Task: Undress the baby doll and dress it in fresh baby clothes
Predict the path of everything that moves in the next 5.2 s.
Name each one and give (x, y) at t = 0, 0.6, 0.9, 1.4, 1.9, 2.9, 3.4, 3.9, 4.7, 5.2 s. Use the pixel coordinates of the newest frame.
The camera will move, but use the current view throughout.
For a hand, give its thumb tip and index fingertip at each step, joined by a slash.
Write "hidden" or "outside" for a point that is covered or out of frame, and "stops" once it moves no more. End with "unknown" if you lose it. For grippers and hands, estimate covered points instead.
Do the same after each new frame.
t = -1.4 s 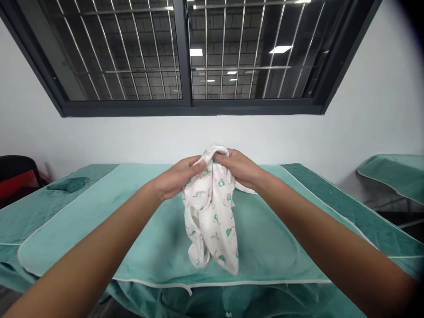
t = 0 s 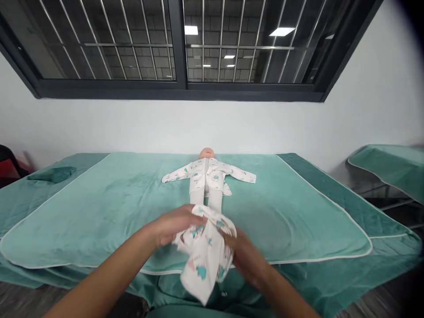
white printed baby pants: (206, 249) (210, 254) (212, 240) (208, 210) (204, 206) (201, 204) (201, 203) (205, 223) (199, 239) (187, 222)
left hand: (210, 221)/(214, 219) (209, 230)/(214, 228) (222, 218)/(226, 211) (210, 183)/(217, 180) (213, 167)/(216, 174) (210, 187)/(211, 187) (206, 171)/(208, 174) (197, 204)/(199, 202) (182, 225)/(186, 223) (191, 197)/(191, 190)
right hand: (220, 234)/(210, 221) (226, 235)/(224, 237) (231, 215)/(232, 214) (232, 187)/(232, 186) (210, 181)/(210, 182) (214, 179)/(211, 178) (206, 183)/(201, 190) (200, 207)/(201, 206) (197, 220)/(200, 218) (197, 210)/(203, 211)

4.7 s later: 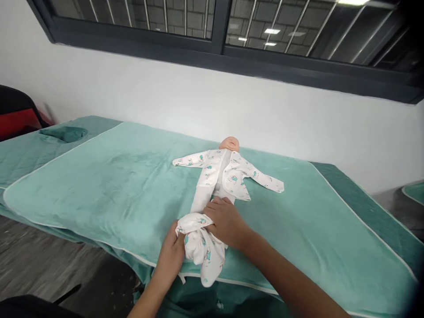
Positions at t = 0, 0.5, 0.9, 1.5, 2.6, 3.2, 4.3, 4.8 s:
white printed baby pants: (203, 244) (191, 219) (189, 233) (199, 209) (210, 210) (208, 217) (222, 201) (222, 205)
white printed baby shirt: (225, 170) (225, 170) (225, 170) (225, 170) (240, 169) (252, 157) stops
left hand: (185, 226)/(190, 223) (201, 192)/(202, 183) (181, 216)/(180, 222) (192, 189)/(191, 189) (183, 164)/(182, 162) (198, 197)/(202, 196) (218, 161)/(214, 164) (213, 164)/(211, 169)
right hand: (204, 223)/(208, 222) (207, 211)/(213, 214) (196, 230)/(205, 217) (212, 202)/(210, 199) (279, 191)/(280, 197) (236, 211)/(235, 209) (253, 172)/(251, 181) (249, 171)/(249, 174)

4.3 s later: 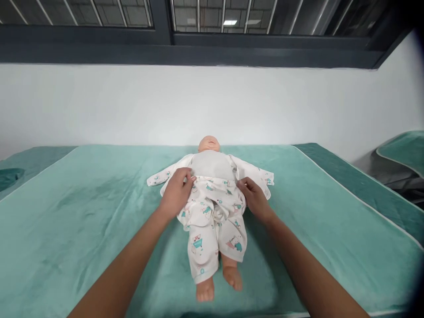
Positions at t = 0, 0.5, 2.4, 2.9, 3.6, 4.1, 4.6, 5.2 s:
white printed baby pants: (213, 221) (215, 223) (219, 219) (218, 223) (218, 231) (216, 216) stops
left hand: (194, 177)/(191, 183) (192, 180)/(191, 187) (202, 188)/(205, 182) (205, 196)/(201, 181) (197, 194)/(198, 193) (192, 164)/(190, 165) (194, 152)/(193, 154) (194, 182)/(195, 175)
right hand: (240, 181)/(240, 190) (236, 177)/(236, 180) (234, 180)/(227, 178) (229, 192)/(226, 180) (239, 182)/(236, 177) (232, 169)/(231, 175) (229, 156)/(230, 162) (233, 174)/(229, 172)

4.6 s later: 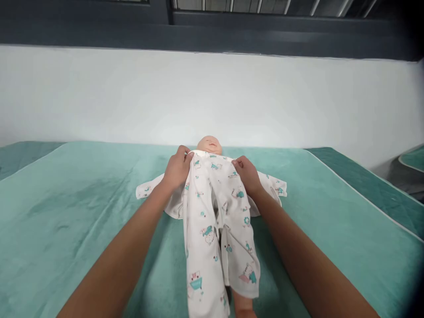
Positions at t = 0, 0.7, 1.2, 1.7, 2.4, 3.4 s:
baby doll: (214, 200) (214, 200) (216, 199) (217, 198) (216, 196) (212, 214)
left hand: (192, 155)/(191, 157) (191, 192)/(193, 183) unknown
right hand: (234, 162)/(235, 168) (238, 182)/(233, 180) (233, 187)/(228, 180) unknown

